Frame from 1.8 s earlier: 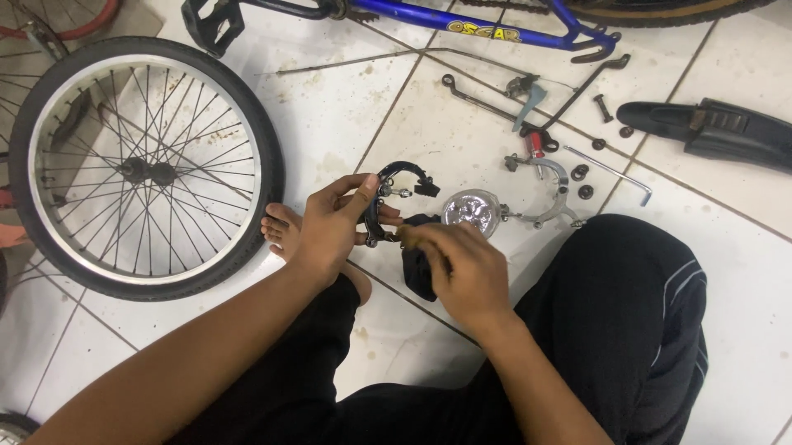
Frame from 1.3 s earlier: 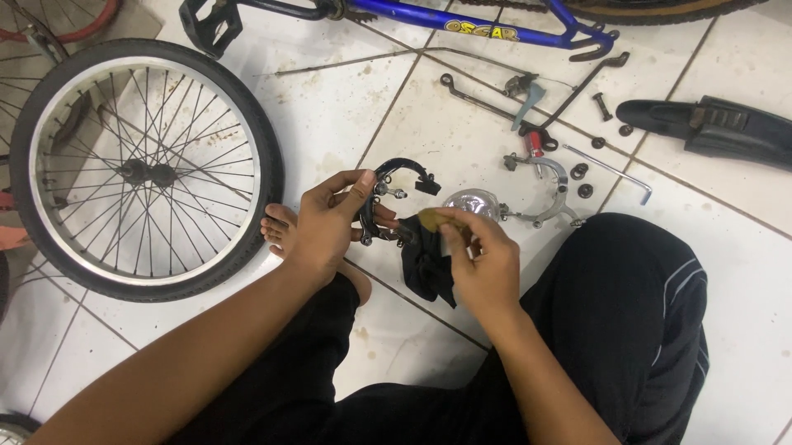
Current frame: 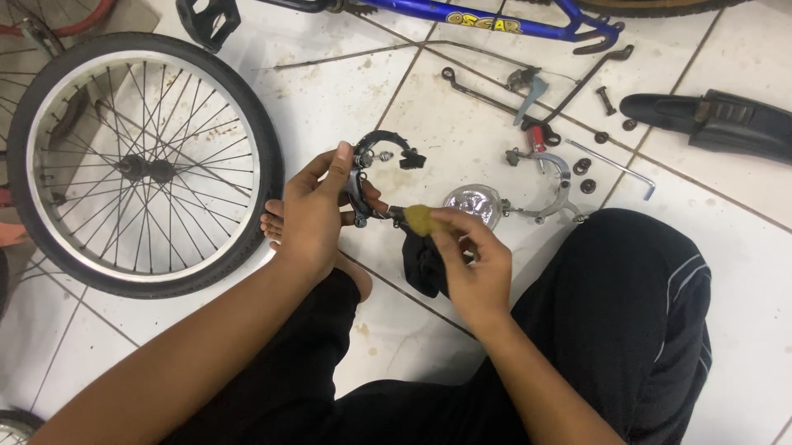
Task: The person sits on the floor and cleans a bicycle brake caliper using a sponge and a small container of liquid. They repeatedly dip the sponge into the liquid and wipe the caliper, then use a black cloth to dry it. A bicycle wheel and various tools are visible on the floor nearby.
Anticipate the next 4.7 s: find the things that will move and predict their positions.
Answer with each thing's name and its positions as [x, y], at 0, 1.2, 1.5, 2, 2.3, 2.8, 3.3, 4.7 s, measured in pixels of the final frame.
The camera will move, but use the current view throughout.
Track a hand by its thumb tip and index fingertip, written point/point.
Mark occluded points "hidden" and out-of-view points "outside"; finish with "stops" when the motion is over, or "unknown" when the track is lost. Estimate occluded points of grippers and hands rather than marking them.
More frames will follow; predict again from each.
black bicycle brake caliper: [361, 173] [367, 177] [371, 188] [384, 201] [398, 219] [398, 214] [393, 210] [358, 182]
small yellow sponge: [420, 220] [404, 228] [426, 227] [406, 248] [421, 233] [412, 247] [408, 244] [402, 240]
left hand: [339, 146]/[357, 159] [349, 154]/[365, 162] [340, 155]/[374, 168] [346, 159]/[384, 183] [373, 178]/[398, 202] [378, 176]/[401, 198] [371, 173]/[393, 195] [306, 148]/[355, 160]
right hand: [434, 231]/[431, 213] [416, 239]/[404, 232] [442, 223]/[437, 212] [401, 254]/[401, 221] [413, 232]/[407, 233] [400, 231]/[386, 248] [405, 242]/[393, 246] [400, 248]/[382, 253]

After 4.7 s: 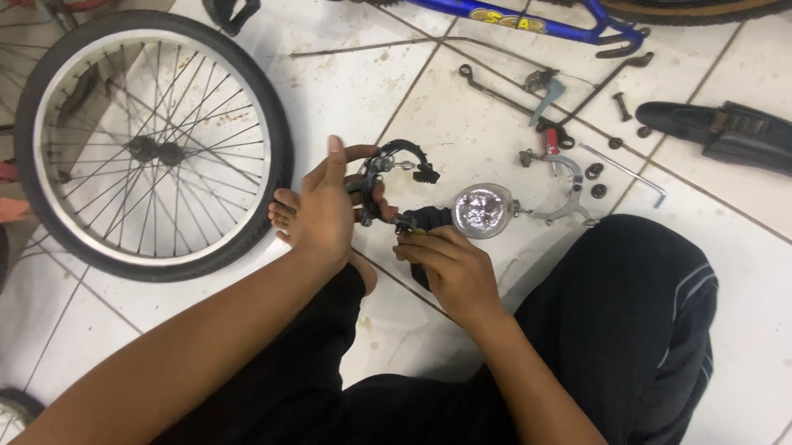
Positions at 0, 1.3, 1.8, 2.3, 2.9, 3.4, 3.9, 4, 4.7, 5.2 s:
black bicycle brake caliper: [375, 173] [395, 182] [403, 187] [398, 189] [396, 189] [396, 218] [397, 231] [392, 235] [392, 231] [392, 202]
small yellow sponge: [416, 234] [501, 201] [491, 207] stops
black cloth: [426, 241] [426, 241] [426, 241] [438, 232] [479, 244] [443, 216] [437, 237] [435, 244] [443, 236] [473, 216]
left hand: [325, 136]/[372, 151] [346, 135]/[394, 161] [381, 156]/[405, 174] [379, 158]/[399, 174] [380, 184]/[399, 170] [389, 195]/[402, 185] [385, 206]/[403, 196] [382, 208]/[402, 198] [371, 203]/[394, 199] [368, 185]/[393, 177]
right hand: [413, 242]/[395, 246] [488, 207]/[489, 192] [484, 221]/[492, 201] [425, 275]/[433, 238] [482, 244]/[466, 230] [449, 251]/[425, 212] [422, 243]/[425, 230] [420, 249]/[424, 238] [425, 242]/[426, 226] [478, 217]/[468, 212]

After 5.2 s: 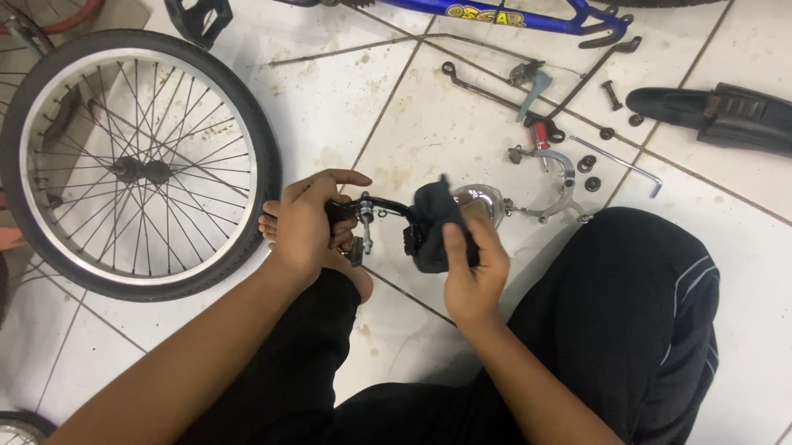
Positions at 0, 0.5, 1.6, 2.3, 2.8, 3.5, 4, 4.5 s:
black bicycle brake caliper: [365, 210] [378, 234] [363, 232] [381, 247] [380, 247] [385, 229] [373, 212] [385, 227]
black cloth: [437, 227] [409, 238] [398, 218] [406, 235] [403, 239] [415, 220] stops
left hand: [338, 195]/[366, 184] [362, 190]/[380, 195] [356, 170]/[379, 187] [353, 178]/[401, 204] [360, 182]/[406, 199] [368, 168]/[390, 194] [352, 164]/[372, 184] [376, 177]/[387, 199]
right hand: [452, 223]/[442, 217] [395, 239]/[404, 227] [399, 248]/[385, 233] [410, 249]/[400, 239] [407, 250]/[400, 239] [422, 236]/[415, 223] [432, 231]/[424, 215] [415, 237]/[410, 214]

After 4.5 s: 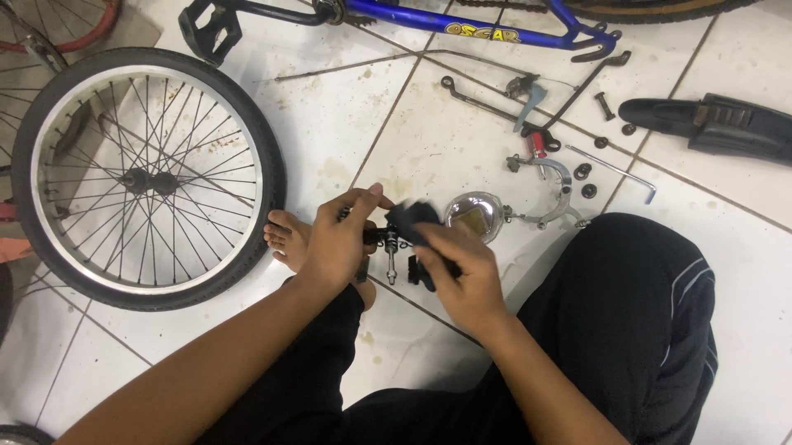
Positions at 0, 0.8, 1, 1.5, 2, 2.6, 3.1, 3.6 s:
black bicycle brake caliper: [387, 237] [387, 242] [383, 225] [367, 220] [360, 215] [370, 226] [369, 219] [374, 220]
black cloth: [418, 234] [412, 241] [452, 220] [415, 230] [421, 235] [424, 250] [425, 254] [412, 269]
left hand: [378, 190]/[389, 211] [380, 195]/[386, 219] [355, 174]/[372, 206] [327, 168]/[356, 200] [312, 165]/[348, 194] [343, 167]/[371, 198] [342, 167]/[377, 196] [347, 165]/[379, 196]
right hand: [416, 246]/[411, 224] [408, 242]/[409, 246] [455, 216]/[453, 224] [416, 249]/[394, 238] [432, 253]/[407, 239] [432, 244]/[425, 231] [438, 235]/[430, 216] [448, 238]/[417, 232]

